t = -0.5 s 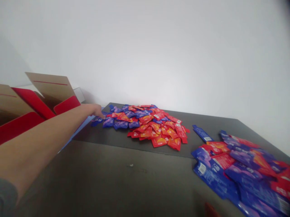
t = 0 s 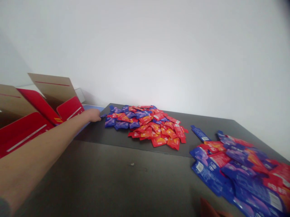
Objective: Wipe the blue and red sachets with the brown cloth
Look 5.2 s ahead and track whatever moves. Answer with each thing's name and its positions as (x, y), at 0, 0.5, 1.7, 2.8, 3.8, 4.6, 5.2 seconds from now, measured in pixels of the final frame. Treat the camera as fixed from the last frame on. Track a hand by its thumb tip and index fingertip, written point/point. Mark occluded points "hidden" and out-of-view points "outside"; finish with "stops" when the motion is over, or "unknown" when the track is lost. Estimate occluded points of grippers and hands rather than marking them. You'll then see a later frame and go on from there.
blue sachet: (99, 118) (94, 134) outside outside hidden outside outside
left hand: (101, 120)/(97, 120) (98, 130)/(95, 131) outside outside outside outside outside

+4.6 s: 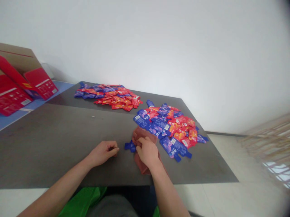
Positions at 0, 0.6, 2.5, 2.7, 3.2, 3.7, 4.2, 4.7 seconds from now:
brown cloth: (144, 148) (145, 157) (139, 158) (135, 157) (142, 152) (142, 154) stops
blue sachet: (131, 146) (131, 146) (132, 145) (126, 150) (123, 152) stops
left hand: (120, 149)/(115, 155) (121, 148)/(116, 154) (125, 150)/(121, 152) (124, 150)/(118, 154) stops
right hand: (141, 146)/(140, 144) (147, 140)/(148, 139) (129, 149)/(127, 144) (132, 145)/(132, 146) (130, 149)/(129, 149) (127, 151)/(129, 152) (130, 150)/(130, 150) (129, 148)/(128, 149)

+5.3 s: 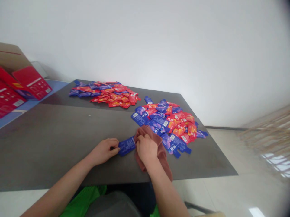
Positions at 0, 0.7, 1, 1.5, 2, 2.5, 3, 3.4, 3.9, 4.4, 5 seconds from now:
brown cloth: (153, 151) (155, 150) (158, 148) (152, 157) (150, 155) (147, 156) (144, 148) (159, 149) (147, 153) (138, 158) (138, 163)
blue sachet: (127, 146) (128, 146) (125, 147) (128, 154) (128, 150) (128, 151) (120, 146) (127, 151) (124, 150) (120, 148) (132, 144)
left hand: (119, 149)/(113, 154) (119, 149)/(113, 154) (117, 148)/(111, 153) (117, 143)/(111, 152) (119, 148)/(116, 152) (122, 149)/(119, 154) (121, 148)/(119, 153) (121, 148)/(117, 154) (122, 149)/(119, 154) stops
right hand: (138, 141)/(138, 143) (144, 138)/(143, 139) (132, 154)/(131, 139) (134, 154)/(137, 154) (134, 150)/(134, 150) (133, 149)/(133, 148) (123, 147)/(125, 138) (143, 142)/(143, 139) (133, 144)/(136, 142) (127, 148)/(127, 145) (124, 153)/(125, 152)

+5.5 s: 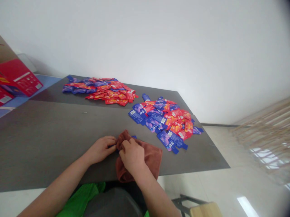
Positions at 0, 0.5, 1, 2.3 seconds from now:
brown cloth: (138, 157) (140, 154) (143, 152) (153, 148)
blue sachet: (131, 139) (119, 147) (120, 144) (125, 141)
right hand: (126, 147)/(126, 147) (128, 145)/(128, 144) (128, 144)/(128, 144) (139, 135)/(139, 134)

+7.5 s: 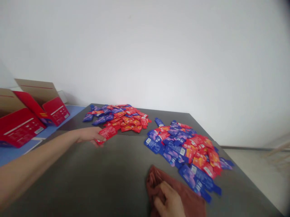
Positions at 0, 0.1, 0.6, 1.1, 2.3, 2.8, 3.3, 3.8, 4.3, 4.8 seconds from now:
brown cloth: (174, 194) (177, 204) (164, 210) (161, 208) (162, 211) (165, 211) (161, 213) (171, 211) (170, 214) (170, 214)
red sachet: (107, 133) (117, 149) (135, 201) (132, 190) (138, 192) (139, 192) (137, 194) (144, 189) stops
left hand: (106, 141)/(106, 140) (114, 158)/(113, 156) (145, 203)/(142, 198) (142, 187)/(139, 187) (140, 189)/(138, 192) stops
right hand: (158, 197)/(156, 199) (161, 196)/(158, 199) (147, 193)/(147, 190) (146, 190)/(147, 189) (149, 189)/(150, 188) (151, 190)/(151, 188) (149, 190)/(150, 188) (157, 189)/(158, 186) (161, 183)/(161, 180) (163, 182)/(162, 178)

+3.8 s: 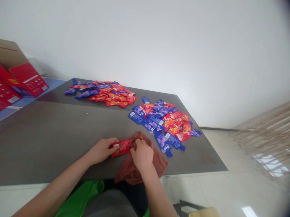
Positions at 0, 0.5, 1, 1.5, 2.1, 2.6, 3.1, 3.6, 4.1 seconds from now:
brown cloth: (142, 160) (141, 162) (141, 163) (139, 162) (148, 164) (149, 163) (148, 162) (141, 163) (149, 161)
red sachet: (121, 148) (122, 148) (122, 148) (122, 148) (120, 149) (120, 131) (114, 151) (114, 147) (114, 152)
left hand: (118, 147)/(117, 150) (119, 147)/(117, 150) (119, 146)/(117, 150) (118, 147)/(117, 150) (118, 144)/(114, 146) (116, 128)/(117, 129) (107, 151)/(111, 149) (107, 156)/(115, 145) (108, 163)/(113, 150)
right hand: (133, 148)/(134, 146) (137, 144)/(137, 143) (138, 143)/(139, 141) (136, 145)/(137, 144) (135, 154)/(139, 152) (137, 152)/(140, 152) (136, 153)/(139, 155) (130, 145)/(134, 142) (137, 157)/(141, 146)

